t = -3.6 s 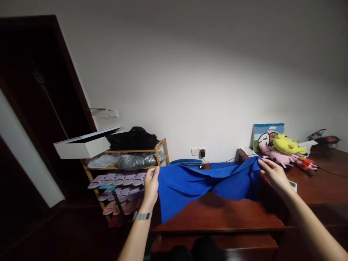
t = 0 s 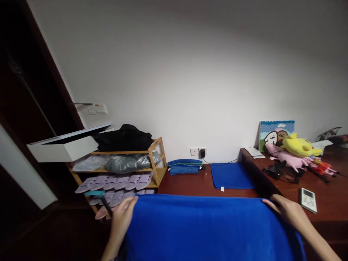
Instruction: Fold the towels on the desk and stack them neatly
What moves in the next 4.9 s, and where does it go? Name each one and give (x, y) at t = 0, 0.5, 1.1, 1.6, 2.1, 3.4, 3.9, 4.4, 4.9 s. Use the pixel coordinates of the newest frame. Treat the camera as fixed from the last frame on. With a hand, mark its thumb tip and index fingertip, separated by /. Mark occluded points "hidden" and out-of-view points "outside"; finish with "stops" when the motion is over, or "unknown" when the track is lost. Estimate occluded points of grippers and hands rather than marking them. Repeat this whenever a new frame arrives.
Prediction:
blue towel: (207, 232) (204, 219) (206, 215) (208, 217) stops
left hand: (137, 196)/(137, 199) (163, 195)/(163, 199) (164, 192)/(163, 195) (169, 200)/(170, 194) (168, 200)/(168, 193) stops
right hand: (265, 202)/(271, 206) (242, 201)/(240, 197) (243, 197)/(243, 191) (244, 199)/(244, 192) (180, 201)/(181, 194) (213, 195)/(215, 188) (214, 200)/(216, 193) (246, 199)/(248, 193) (187, 199)/(189, 191)

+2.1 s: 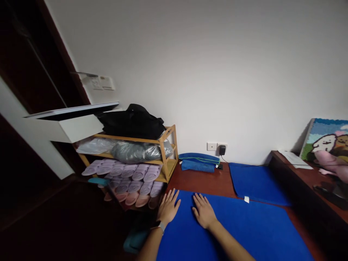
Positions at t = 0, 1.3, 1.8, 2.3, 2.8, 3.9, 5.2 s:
left hand: (179, 200)/(179, 190) (178, 199)/(178, 190) (178, 198)/(178, 189) (178, 198)/(178, 189) (178, 198)/(178, 190) (177, 197)/(177, 189) (170, 233)/(173, 218)
right hand: (194, 207)/(195, 196) (237, 206)/(238, 195) (236, 212)/(237, 201) (277, 216)/(278, 208) (204, 206)/(205, 195) (273, 215)/(274, 206) outside/(298, 251)

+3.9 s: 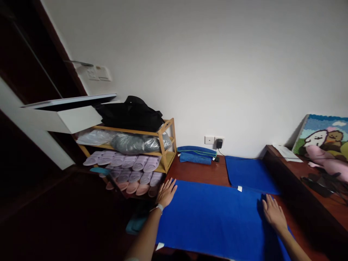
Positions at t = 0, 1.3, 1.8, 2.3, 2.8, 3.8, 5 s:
left hand: (175, 186)/(175, 179) (168, 217)/(171, 204) (182, 190)/(182, 181) (179, 189)/(179, 181) (177, 186)/(176, 180) stops
right hand: (262, 202)/(264, 195) (288, 251)/(281, 231) (211, 199)/(211, 189) (266, 203)/(266, 196) (251, 196)/(251, 189) (267, 203)/(267, 192) (266, 200)/(264, 194)

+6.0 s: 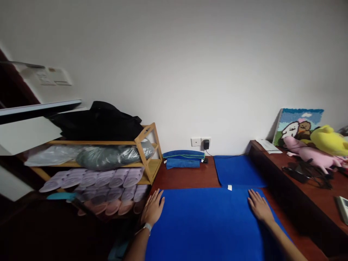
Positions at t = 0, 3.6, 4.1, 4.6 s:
blue towel: (209, 224) (171, 246) outside outside
left hand: (162, 198)/(162, 190) outside outside outside
right hand: (249, 199)/(249, 191) (168, 192)/(168, 190) (246, 173)/(238, 168) (256, 166)/(249, 162)

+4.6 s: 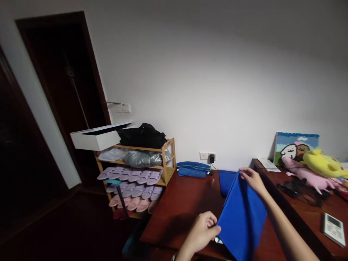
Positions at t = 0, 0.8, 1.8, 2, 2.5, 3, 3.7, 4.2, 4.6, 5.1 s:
blue towel: (243, 216) (209, 226) (211, 227) (210, 226) (205, 220) stops
left hand: (222, 230)/(217, 226) (180, 231)/(179, 227) (180, 229)/(181, 225) (182, 219)/(183, 217) (195, 205)/(195, 197) (190, 203)/(189, 195) (223, 206)/(224, 200) (194, 197)/(191, 191) (209, 205)/(208, 195) (198, 200)/(194, 194)
right hand: (241, 171)/(239, 170) (234, 235)/(236, 228) (241, 234)/(239, 230) (233, 214)/(232, 208) (225, 206)/(227, 199) stops

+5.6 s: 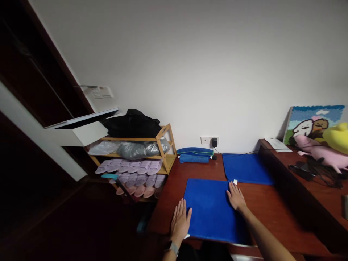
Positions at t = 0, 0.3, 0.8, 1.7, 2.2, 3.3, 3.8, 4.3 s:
left hand: (190, 210)/(185, 200) (189, 217)/(184, 205) (227, 210)/(225, 197) (194, 206)/(191, 195) (233, 225)/(232, 209) (187, 241)/(189, 223) (183, 236)/(185, 220) (198, 228)/(200, 211)
right hand: (228, 190)/(230, 183) (228, 206)/(231, 196) (229, 209)/(232, 198) (234, 225)/(237, 211) (236, 229)/(235, 215) (233, 242)/(234, 225) (233, 245)/(233, 228) (227, 204)/(229, 193)

